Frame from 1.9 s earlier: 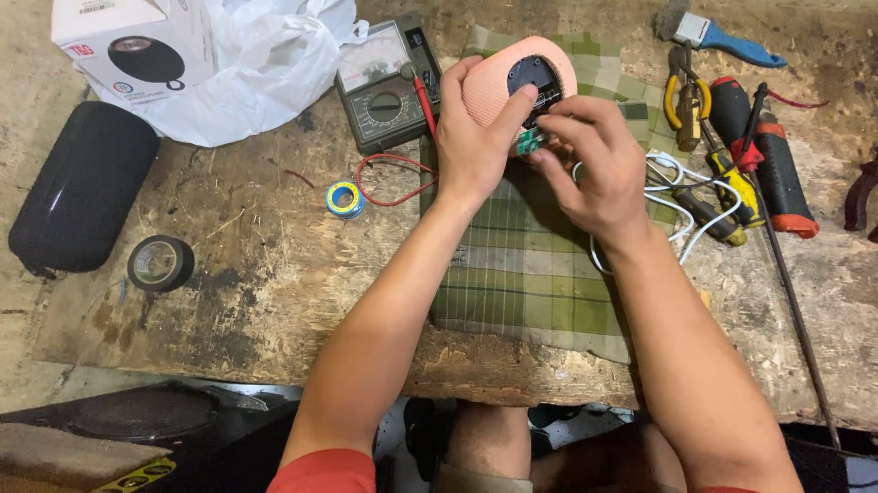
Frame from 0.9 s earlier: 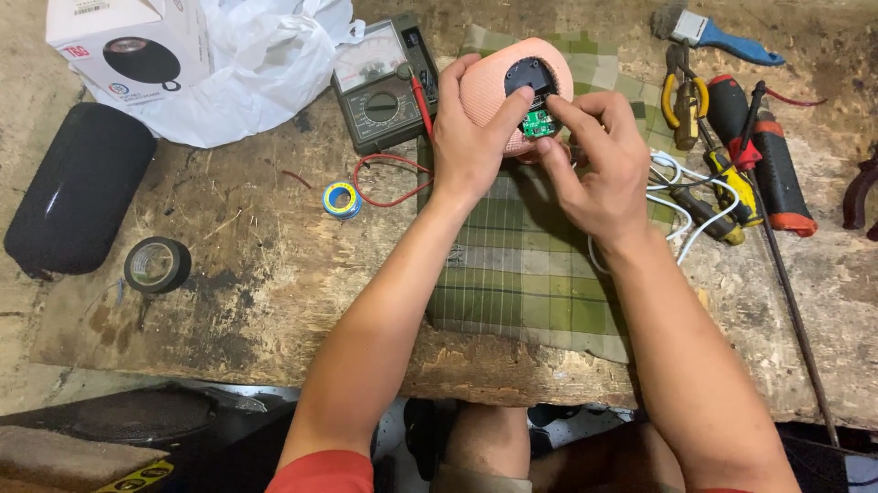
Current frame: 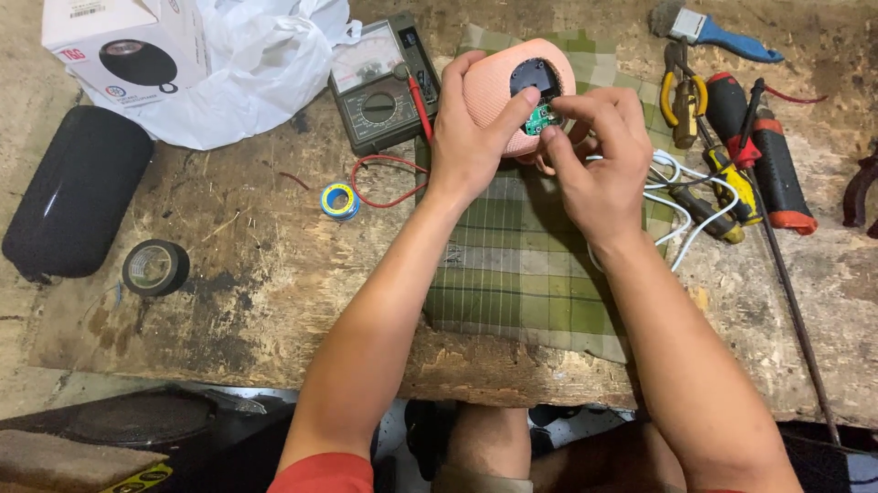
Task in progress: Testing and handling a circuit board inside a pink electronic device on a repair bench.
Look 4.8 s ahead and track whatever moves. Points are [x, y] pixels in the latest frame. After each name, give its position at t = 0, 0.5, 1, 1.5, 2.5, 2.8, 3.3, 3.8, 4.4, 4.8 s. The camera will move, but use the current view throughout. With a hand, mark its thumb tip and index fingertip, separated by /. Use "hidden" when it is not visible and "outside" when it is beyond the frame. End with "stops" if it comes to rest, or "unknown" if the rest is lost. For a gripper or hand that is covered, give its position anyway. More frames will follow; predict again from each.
pink round speaker: [516, 93] [520, 98] [521, 99] [521, 101] [524, 103] [522, 100] [516, 92] [537, 110] [524, 145] [520, 147]
small green circuit board: [540, 120] [545, 121] [539, 126] [536, 128] [535, 133] [539, 129] [541, 101] [577, 93] [545, 126] [557, 121]
left hand: [529, 97]/[484, 61] [524, 94]/[489, 61] [527, 100]/[492, 63] [525, 100]/[492, 60] [523, 111]/[496, 58] [528, 115]/[493, 60] [531, 93]/[469, 84] [562, 158]/[483, 84] [540, 130]/[501, 91] [536, 133]/[502, 93]
right hand: [549, 125]/[555, 107] [558, 125]/[568, 105] [553, 129]/[563, 109] [562, 127]/[560, 105] [558, 133]/[554, 122] [563, 125]/[560, 115] [518, 149]/[580, 66] [596, 133]/[607, 83] [550, 134]/[551, 117] [572, 119]/[570, 112]

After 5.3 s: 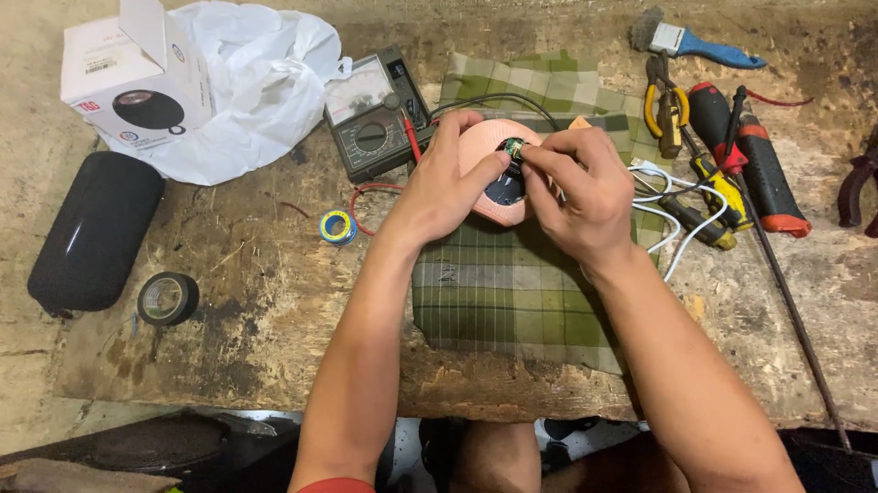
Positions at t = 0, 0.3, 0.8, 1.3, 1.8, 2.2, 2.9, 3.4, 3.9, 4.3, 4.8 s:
small green circuit board: [516, 149] [516, 152] [517, 154] [529, 133] [527, 138] [517, 143] [512, 148] [513, 151] [511, 149] [511, 152] [523, 144]
left hand: [509, 159]/[482, 121] [507, 171]/[483, 123] [505, 170]/[483, 122] [507, 141]/[481, 118] [511, 143]/[481, 119] [513, 146]/[483, 119] [502, 132]/[482, 113] [503, 132]/[480, 114] [503, 131]/[482, 116] [502, 135]/[486, 118] [477, 114]/[488, 117]
right hand: [529, 153]/[524, 150] [529, 158]/[524, 158] [545, 156]/[526, 151] [550, 136]/[539, 122] [554, 135]/[545, 125] [535, 149]/[527, 145] [538, 152]/[521, 151] [540, 151]/[522, 153] [530, 152]/[517, 155] [529, 159]/[519, 152] [552, 147]/[534, 140]

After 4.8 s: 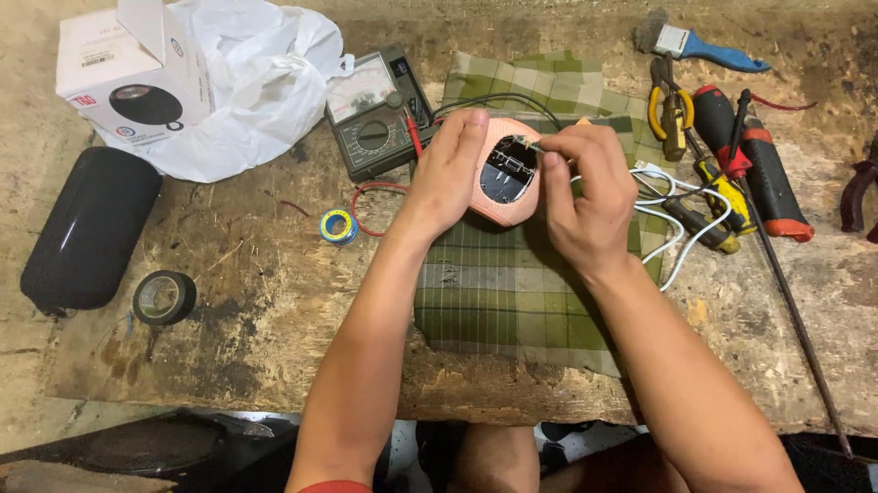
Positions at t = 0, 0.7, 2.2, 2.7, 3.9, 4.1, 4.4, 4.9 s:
small green circuit board: [530, 145] [520, 152] [511, 170] [504, 177] [522, 164] [524, 161] [525, 165] [517, 163]
left hand: [483, 113]/[492, 117] [491, 116]/[496, 121] [503, 118]/[497, 123] [499, 119]/[494, 121] [519, 145]/[493, 120] [518, 143]/[494, 121] [520, 142]/[498, 120] [512, 128]/[497, 121]
right hand: [558, 148]/[541, 141] [514, 169]/[522, 159] [517, 189]/[518, 164] [517, 207]/[508, 191] [530, 162]/[530, 152] [543, 156]/[531, 150] [545, 151]/[543, 133] [526, 176]/[537, 165]

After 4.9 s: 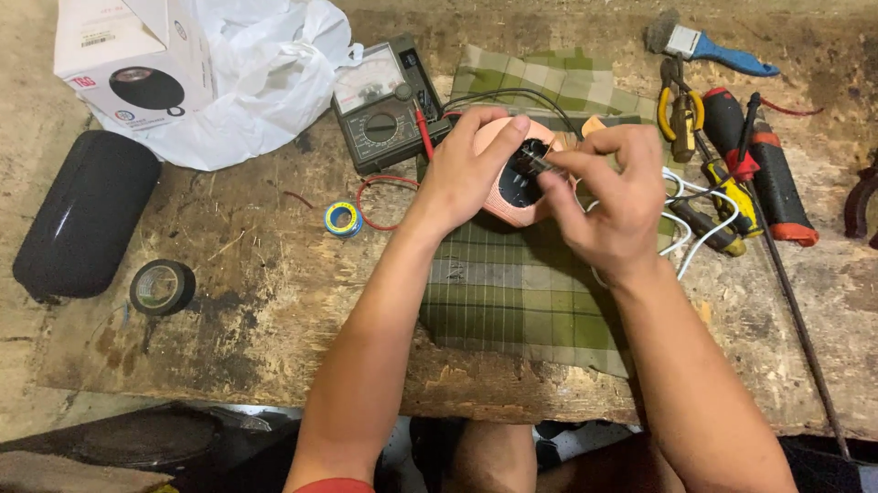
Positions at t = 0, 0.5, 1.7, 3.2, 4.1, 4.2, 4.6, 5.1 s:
pink round speaker: [517, 170] [515, 170] [511, 169] [522, 168] [522, 165] [522, 166] [524, 165] [527, 151]
small green circuit board: [535, 159] [534, 152] [528, 152] [539, 149] [557, 117] [564, 118] [558, 118] [575, 127]
left hand: [531, 123]/[512, 116] [524, 115]/[512, 116] [519, 111]/[509, 116] [528, 112]/[506, 119] [526, 112]/[509, 114] [534, 115]/[512, 110] [542, 164]/[513, 111] [547, 161]/[514, 90]
right hand: [544, 173]/[555, 161] [547, 163]/[547, 150] [542, 160]/[538, 152] [556, 161]/[549, 145] [554, 161]/[549, 154] [554, 165]/[548, 157] [608, 135]/[595, 103] [581, 131]/[592, 103]

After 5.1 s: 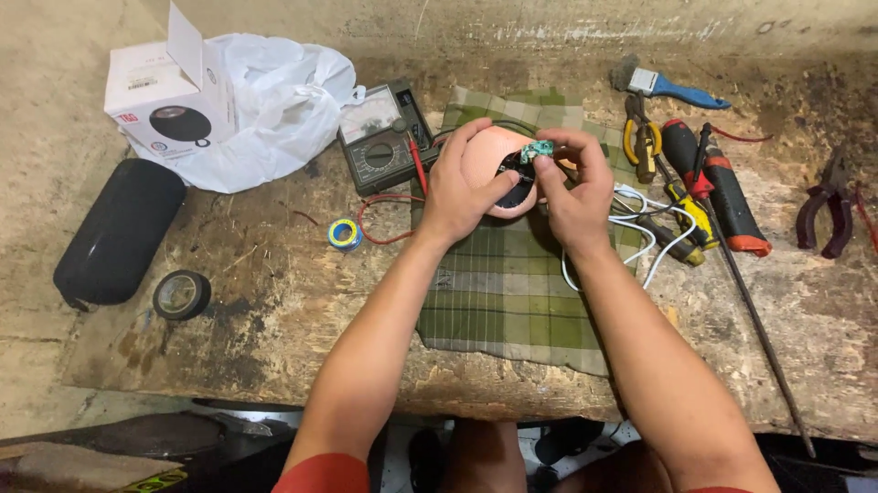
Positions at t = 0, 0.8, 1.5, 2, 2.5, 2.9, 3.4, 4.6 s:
small green circuit board: [536, 151] [520, 163] [536, 156] [536, 155] [530, 151] [538, 147] [524, 152] [520, 152]
left hand: [515, 179]/[487, 121] [518, 178]/[489, 122] [513, 168]/[487, 121] [509, 161]/[483, 120] [511, 160]/[484, 119] [511, 162]/[484, 120] stops
right hand: [542, 153]/[550, 131] [540, 158]/[541, 155] [559, 144]/[561, 152] [551, 160]/[546, 144] [540, 157]/[541, 143] [550, 148]/[555, 138] [538, 158]/[538, 157] [536, 160]/[532, 154]

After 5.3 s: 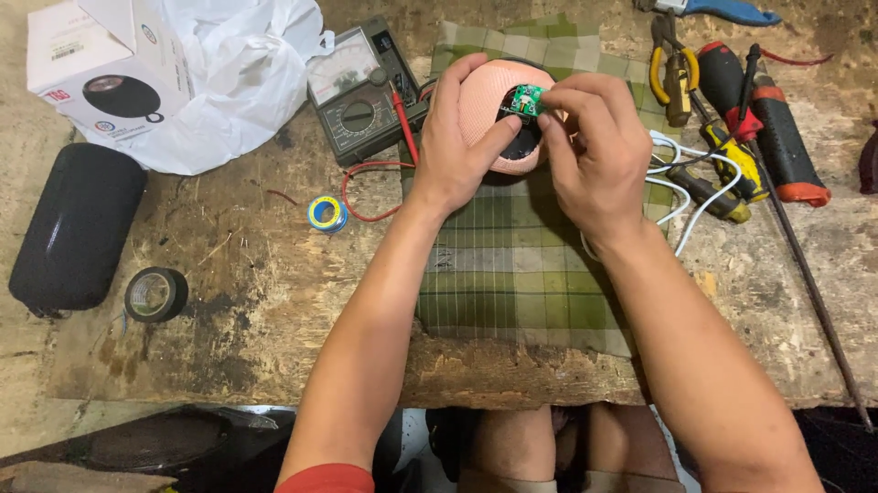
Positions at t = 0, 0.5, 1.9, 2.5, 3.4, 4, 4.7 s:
small green circuit board: [528, 101] [529, 103] [519, 104] [543, 91] [551, 92] [538, 104] [527, 105]
right hand: [550, 108]/[549, 99] [549, 112]/[545, 96] [544, 108]/[532, 94] [563, 100]/[558, 85] [567, 100]/[574, 73] [569, 99]/[541, 83] [551, 98]/[529, 80]

